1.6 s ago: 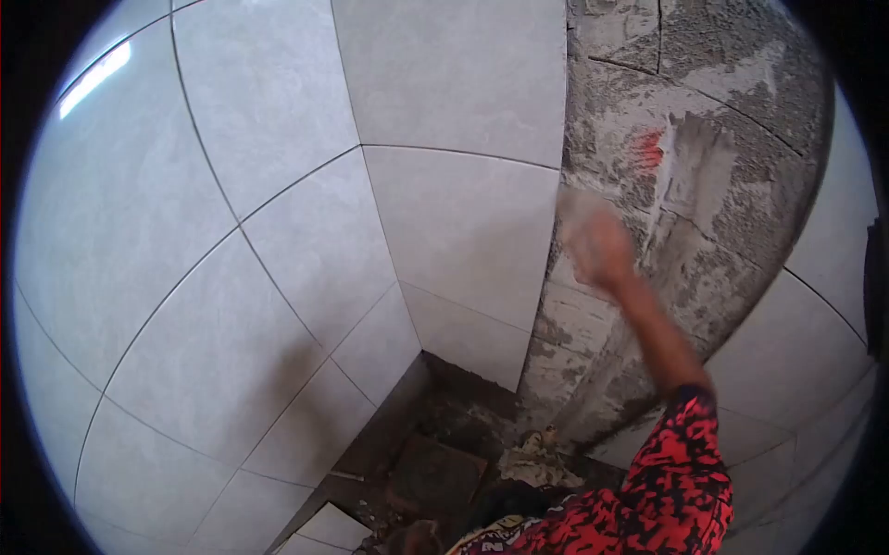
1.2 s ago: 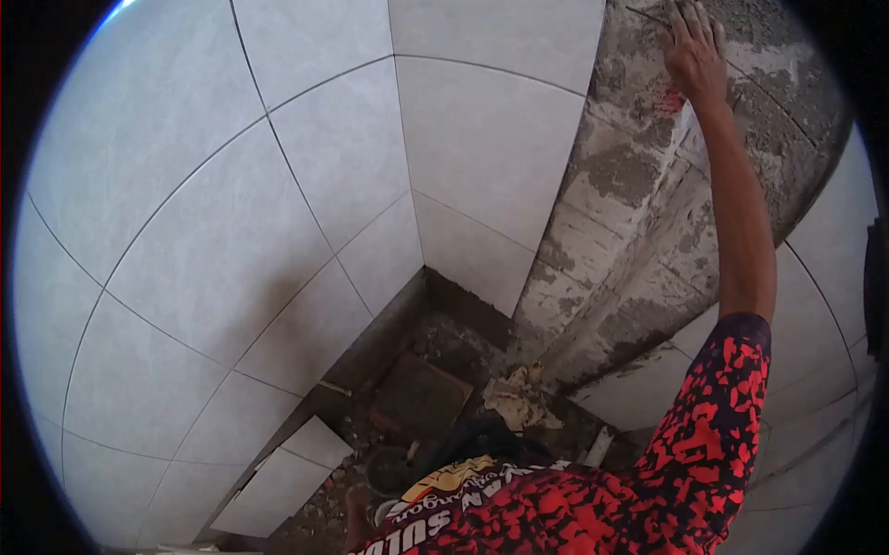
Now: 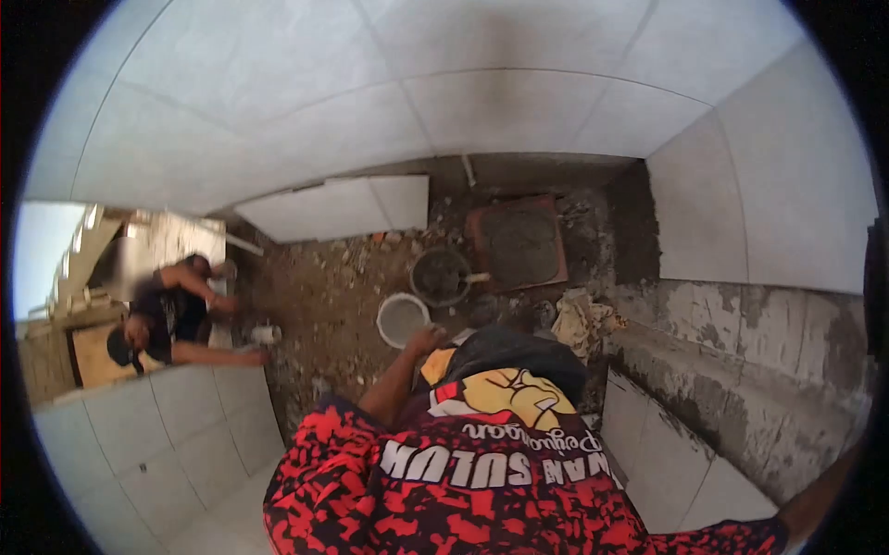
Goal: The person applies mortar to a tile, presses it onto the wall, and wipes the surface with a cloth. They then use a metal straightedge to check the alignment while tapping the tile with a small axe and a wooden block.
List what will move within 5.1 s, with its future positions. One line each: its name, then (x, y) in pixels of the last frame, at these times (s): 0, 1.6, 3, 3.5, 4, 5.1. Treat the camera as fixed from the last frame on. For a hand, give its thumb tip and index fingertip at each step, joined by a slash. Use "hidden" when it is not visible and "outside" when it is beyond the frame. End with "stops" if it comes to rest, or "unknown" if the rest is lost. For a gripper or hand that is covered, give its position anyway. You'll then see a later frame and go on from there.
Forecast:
dark mortar bucket with trowel: (440, 276) (440, 276) hidden hidden (366, 269) (371, 269)

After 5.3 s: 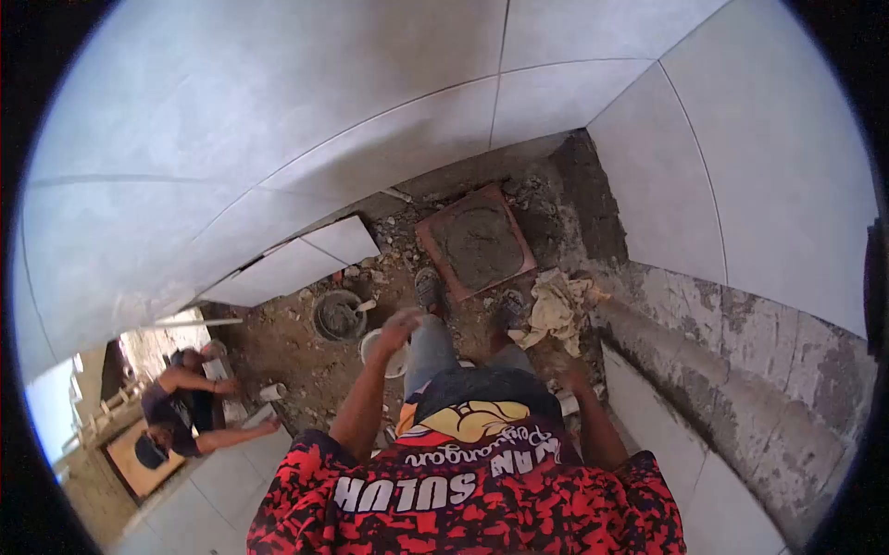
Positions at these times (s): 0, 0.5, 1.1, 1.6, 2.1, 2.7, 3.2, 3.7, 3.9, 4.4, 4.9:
square ceramic tile with white face and mortared terracotta back: (476, 241) (476, 241) (476, 241) (479, 239) (475, 240) (493, 221) (512, 223) (521, 225) stops
left hand: (417, 325)/(417, 318) (415, 376)/(419, 368) (431, 255)/(433, 257) (439, 262)/(439, 266) (430, 255)/(436, 259) (441, 227)/(444, 227) (459, 222)/(458, 227) (481, 220)/(485, 224) stops
right hand: (552, 374)/(558, 366) (490, 387)/(488, 381) (547, 258)/(550, 251) (526, 230)/(526, 222) (519, 227)/(524, 221) (542, 211)/(542, 215) (556, 218)/(558, 218) (572, 221)/(574, 223) (571, 213)/(570, 212) (568, 210)/(570, 209) (568, 206)/(570, 208)

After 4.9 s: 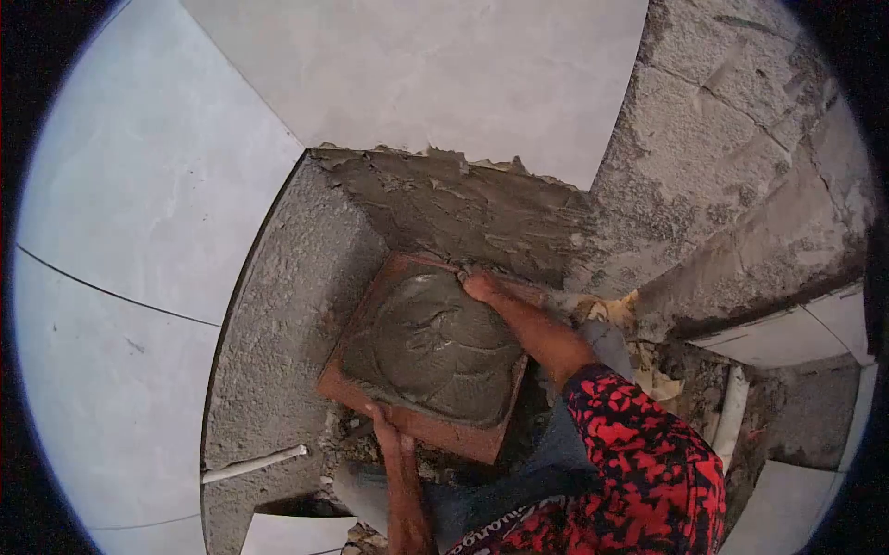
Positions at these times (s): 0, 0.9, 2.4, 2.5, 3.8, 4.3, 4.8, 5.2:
square ceramic tile with white face and mortared terracotta back: (431, 352) (416, 349) (448, 220) (451, 221) (446, 218) (450, 224) (440, 216) (432, 201)
left hand: (368, 404)/(390, 399) (356, 376)/(375, 363) (402, 153)/(367, 194) (405, 152)/(370, 186) (417, 161)/(378, 179) (430, 164)/(384, 177) (457, 205)/(394, 192) (497, 234)/(448, 210)
right hand: (460, 271)/(470, 270) (564, 357)/(563, 339) (556, 260)/(569, 254) (556, 260)/(571, 258) (555, 259)/(569, 263) (554, 268)/(570, 264) (544, 265)/(563, 273) (374, 332)/(377, 311)

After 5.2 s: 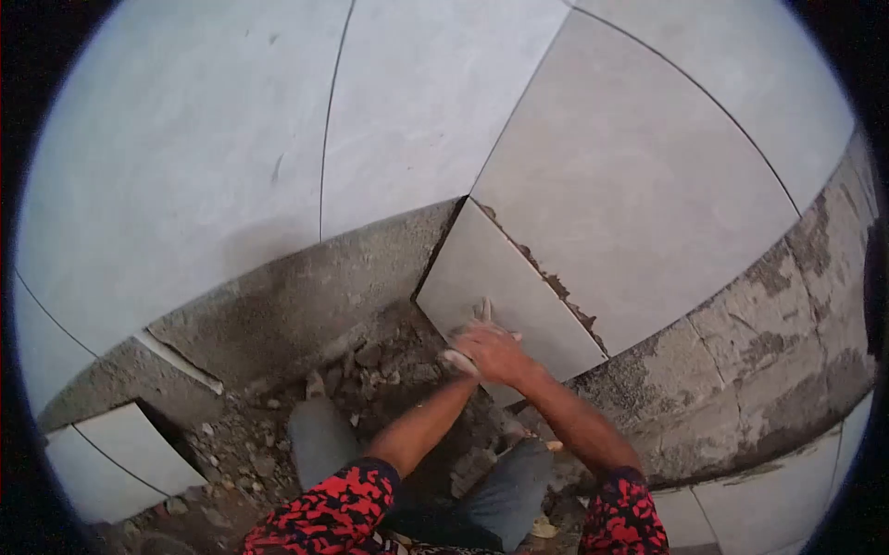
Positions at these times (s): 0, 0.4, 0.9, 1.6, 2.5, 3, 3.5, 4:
left hand: (519, 348)/(497, 311) (507, 345)/(486, 309) (503, 338)/(483, 305) (496, 337)/(489, 315) (294, 68)/(335, 29) (293, 61)/(327, 26) (292, 60)/(333, 26) (276, 58)/(314, 26)
right hand: (450, 354)/(456, 342) (439, 294)/(452, 293) (447, 286)/(459, 282) (475, 325)/(479, 319) (466, 363)/(479, 358) (425, 307)/(435, 303) (471, 365)/(476, 361) (503, 376)/(508, 374)

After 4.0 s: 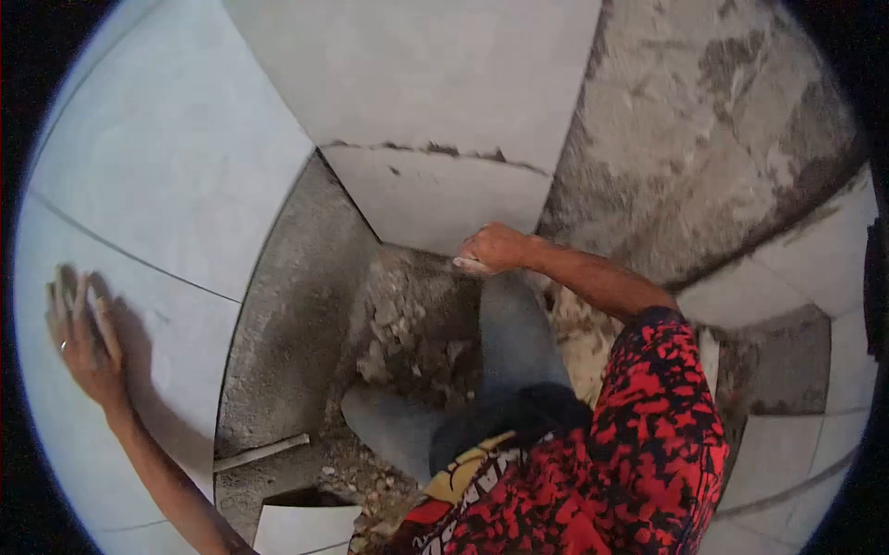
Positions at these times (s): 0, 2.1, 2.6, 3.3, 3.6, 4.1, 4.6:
small axe with wooden handle: hidden (690, 329) (639, 284) (503, 292) (505, 291) (492, 288) (499, 292)
right hand: (468, 262)/(475, 255) (712, 334)/(706, 325) (640, 286)/(643, 276) (518, 332)/(500, 327) (520, 328)/(506, 323) (505, 320)/(493, 315) (507, 326)/(496, 322)

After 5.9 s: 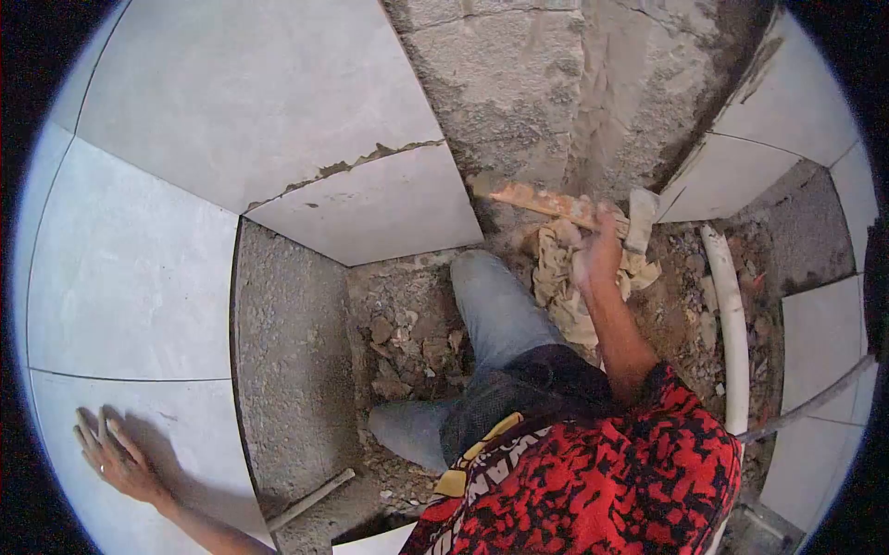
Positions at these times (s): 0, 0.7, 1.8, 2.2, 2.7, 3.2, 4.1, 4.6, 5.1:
square ceramic tile with white face and mortared terracotta back: (378, 207) (378, 207) (378, 207) (378, 207) (378, 207) (378, 207) (360, 214) (363, 206) (366, 202)
small axe with wooden handle: (576, 211) (570, 247) (583, 224) (572, 205) (555, 190) (545, 184) (578, 143) (537, 183) (522, 297)
left hand: (110, 424)/(95, 407) (108, 428)/(95, 410) (108, 427)/(95, 409) (111, 430)/(98, 411) (109, 428)/(96, 411) (116, 408)/(100, 400) (402, 228)/(376, 237) (406, 234)/(380, 228) (398, 232)/(375, 233)
right hand: (602, 210)/(591, 200) (594, 243)/(587, 242) (604, 220)/(595, 217) (604, 203)/(593, 196) (586, 185)/(578, 181) (564, 179)/(560, 173) (603, 144)/(593, 141) (554, 180)/(550, 167) (502, 309)/(503, 284)

